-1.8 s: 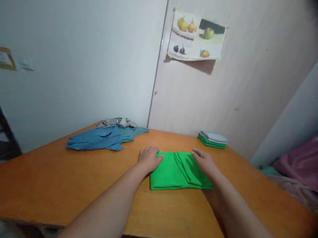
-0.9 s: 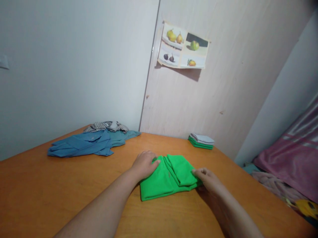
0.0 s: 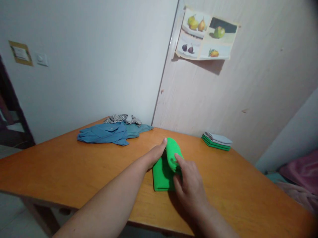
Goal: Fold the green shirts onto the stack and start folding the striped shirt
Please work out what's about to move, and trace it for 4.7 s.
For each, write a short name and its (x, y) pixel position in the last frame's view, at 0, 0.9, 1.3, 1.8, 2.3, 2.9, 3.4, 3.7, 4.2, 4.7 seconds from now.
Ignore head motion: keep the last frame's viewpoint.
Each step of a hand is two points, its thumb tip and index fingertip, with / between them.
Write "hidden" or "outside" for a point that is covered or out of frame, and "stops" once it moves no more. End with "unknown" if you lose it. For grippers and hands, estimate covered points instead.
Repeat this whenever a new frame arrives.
green shirt: (167, 165) (166, 167) (166, 168) (166, 173) (168, 174) stops
left hand: (167, 140)/(174, 153) (157, 143)/(157, 147) (159, 139)/(157, 146) (175, 155)/(176, 151) (176, 160)/(173, 152) (179, 162)/(173, 151) (181, 169)/(173, 152) unknown
right hand: (179, 175)/(174, 158) (177, 188)/(169, 181) (178, 191)/(169, 184) (179, 195)/(169, 186) (195, 181)/(190, 179) (186, 181)/(185, 179) (192, 183)/(189, 180) (192, 188)/(190, 191) (188, 186)/(188, 191) (191, 185)/(191, 190)

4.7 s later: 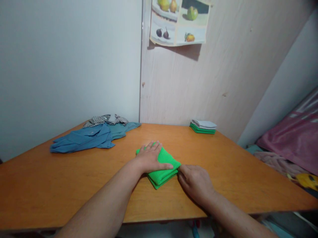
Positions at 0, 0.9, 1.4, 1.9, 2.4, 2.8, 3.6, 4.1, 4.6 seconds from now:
green shirt: (160, 167) (166, 163) (166, 163) (161, 162) (164, 163) stops
right hand: (181, 173)/(182, 177) (190, 155)/(186, 153) (174, 151)/(171, 148) (168, 160)/(169, 152) (185, 152)/(182, 149) (191, 155)/(185, 156) (187, 168)/(182, 168) (182, 172)/(181, 169) (190, 158)/(185, 157)

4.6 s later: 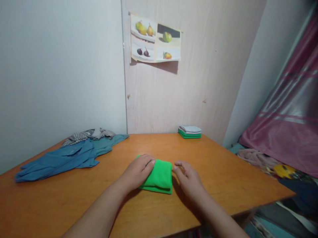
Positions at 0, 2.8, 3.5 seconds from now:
left hand: (156, 162)/(158, 166) (140, 165)/(143, 163) (139, 165)/(142, 163)
right hand: (177, 167)/(173, 166) (150, 171)/(154, 160) (150, 172)/(153, 160)

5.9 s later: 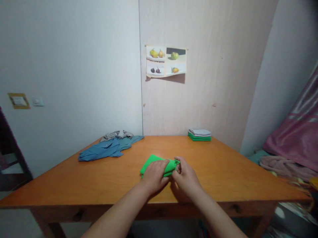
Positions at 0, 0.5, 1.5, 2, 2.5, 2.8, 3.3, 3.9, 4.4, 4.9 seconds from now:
green shirt: (160, 167) (174, 191) (170, 209) (167, 216) (169, 212) (171, 214) (172, 215) (171, 220) (169, 221) (187, 206)
left hand: (170, 178)/(170, 164) (171, 180)/(171, 166) (166, 197)/(164, 192) (165, 200)/(165, 196) (162, 196)/(160, 193) (165, 200)/(161, 195) (165, 200)/(158, 190) (176, 206)/(168, 190) (178, 206)/(171, 185) (178, 231)/(173, 196)
right hand: (175, 171)/(174, 160) (187, 179)/(184, 159) (183, 204)/(185, 176) (183, 220)/(179, 203) (189, 207)/(192, 209) (190, 208)/(186, 189) (187, 206)/(185, 204) (183, 215)/(180, 190) (179, 216)/(179, 206) (198, 193)/(195, 189)

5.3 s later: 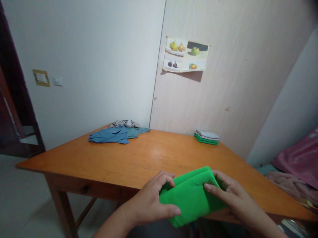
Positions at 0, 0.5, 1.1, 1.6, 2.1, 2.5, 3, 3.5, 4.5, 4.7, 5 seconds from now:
green shirt: (192, 197) (194, 198) (187, 172) (175, 158) (174, 163) (174, 163) (174, 163) (174, 163) (174, 163) (174, 163) (171, 164)
left hand: (179, 216)/(174, 189) (173, 190)/(166, 189) (173, 163)/(171, 162) (164, 159)/(164, 160) (165, 161)/(162, 163) (172, 148)/(172, 148) (175, 160)/(171, 154) (174, 162)/(170, 154) unknown
right hand: (208, 186)/(201, 179) (210, 181)/(201, 176) (207, 168)/(204, 163) (194, 165)/(190, 157) (199, 166)/(196, 165) (185, 145)/(183, 148) (175, 158)/(178, 153) (174, 160)/(175, 155) stops

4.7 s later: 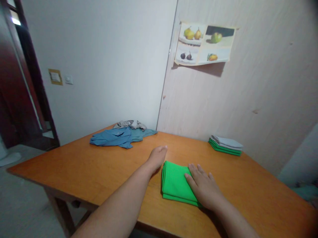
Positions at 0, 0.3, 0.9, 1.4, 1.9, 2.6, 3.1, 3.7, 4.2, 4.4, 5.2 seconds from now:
green shirt: (184, 184) (182, 184) (182, 184) (186, 182) (183, 181) (180, 181) (177, 182) (178, 180) (179, 180) (179, 181) (184, 181)
left hand: (168, 145)/(168, 154) (172, 151)/(171, 159) (176, 163)/(175, 166) (178, 163)/(176, 166) (177, 162)/(175, 166) (164, 163)/(167, 160) (167, 178)/(171, 167) (170, 172)/(171, 168) (168, 169)/(171, 167) (168, 169)/(171, 166) (165, 164)/(170, 165)
right hand: (186, 175)/(188, 166) (187, 177)/(189, 167) (187, 174)/(190, 166) (210, 164)/(204, 163) (184, 194)/(181, 176) (186, 188)/(182, 177) (191, 181)/(187, 173) (191, 176)/(186, 172) unknown

